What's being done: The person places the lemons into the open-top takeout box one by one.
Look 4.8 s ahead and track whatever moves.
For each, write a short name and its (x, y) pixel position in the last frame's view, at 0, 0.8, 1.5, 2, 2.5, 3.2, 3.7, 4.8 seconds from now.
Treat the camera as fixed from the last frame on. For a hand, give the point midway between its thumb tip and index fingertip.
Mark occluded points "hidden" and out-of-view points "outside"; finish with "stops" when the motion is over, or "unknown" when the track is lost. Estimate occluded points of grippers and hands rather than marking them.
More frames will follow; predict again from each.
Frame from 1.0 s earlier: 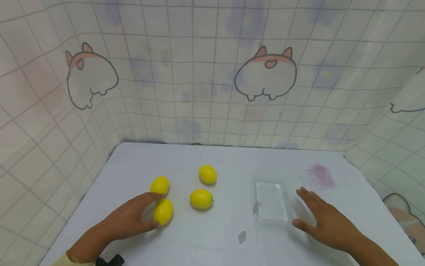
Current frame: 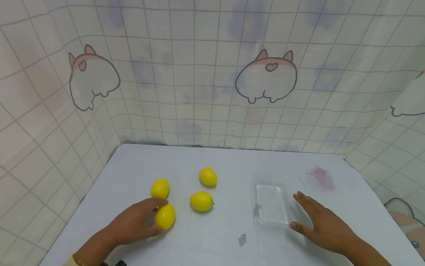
yellow lemon: (165, 216) (172, 219) (178, 210) (189, 205) (198, 202) (212, 199) (222, 199) (241, 202)
left hand: (168, 213) (176, 215) (181, 207) (190, 202) (200, 199) (213, 197) (223, 197) (242, 199)

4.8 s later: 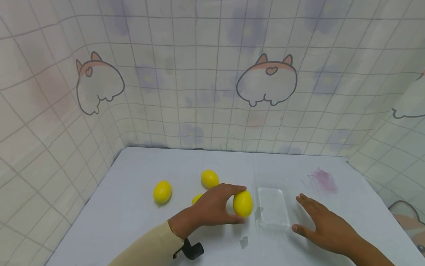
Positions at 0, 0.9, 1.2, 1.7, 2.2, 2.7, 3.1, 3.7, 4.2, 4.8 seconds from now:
yellow lemon: (243, 204) (256, 204) (261, 204) (270, 205) (275, 206) (280, 207) (281, 209) (284, 213) stops
left hand: (244, 201) (257, 201) (262, 201) (271, 202) (275, 203) (280, 205) (282, 206) (283, 207) (279, 204) (261, 196)

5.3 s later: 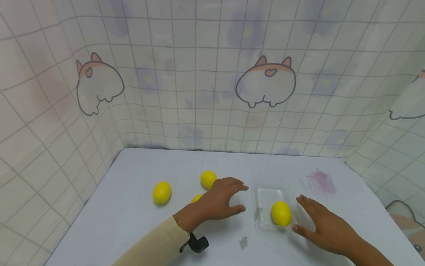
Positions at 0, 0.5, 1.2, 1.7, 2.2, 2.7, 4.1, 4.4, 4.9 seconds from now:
yellow lemon: (198, 199) (198, 199) (198, 199) (203, 204) (203, 206) (206, 205) (212, 205) (217, 202) (228, 200)
left hand: (245, 196) (222, 194) (210, 197) (207, 201) (205, 203) (207, 202) (215, 202) (220, 200) (230, 199)

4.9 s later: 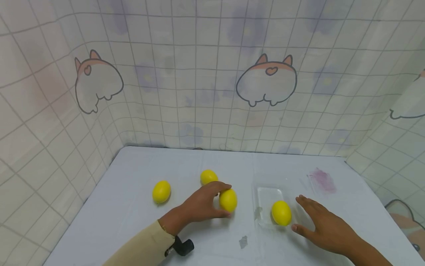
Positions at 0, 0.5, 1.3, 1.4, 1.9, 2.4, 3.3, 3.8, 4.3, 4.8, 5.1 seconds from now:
yellow lemon: (228, 200) (238, 200) (253, 201) (255, 201) (263, 202) (267, 204) (267, 209) stops
left hand: (230, 198) (240, 198) (255, 199) (256, 199) (264, 200) (268, 202) (268, 202) (267, 205) (267, 205) (266, 203) (261, 200)

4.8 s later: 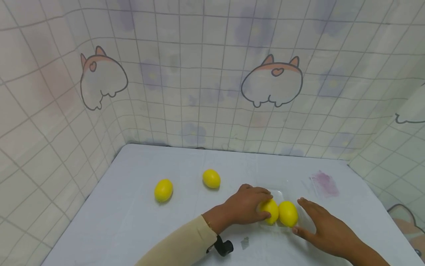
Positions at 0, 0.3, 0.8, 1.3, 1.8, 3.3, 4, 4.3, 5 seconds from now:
yellow lemon: (212, 179) (212, 179) (212, 179) (212, 179) (212, 179) (214, 179) (215, 180) (218, 181) (230, 183)
left hand: (269, 204) (265, 201) (252, 196) (236, 190) (225, 183) (214, 175) (218, 177) (220, 178) (231, 181)

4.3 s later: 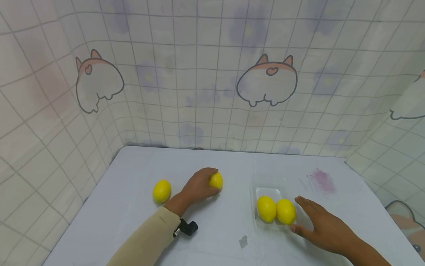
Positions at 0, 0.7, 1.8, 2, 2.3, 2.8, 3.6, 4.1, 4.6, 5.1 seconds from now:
yellow lemon: (215, 181) (227, 182) (248, 181) (251, 181) (254, 181) (260, 184) (270, 192) stops
left hand: (217, 178) (229, 180) (248, 179) (252, 179) (255, 179) (262, 182) (264, 190) (259, 186) (239, 182) (220, 179)

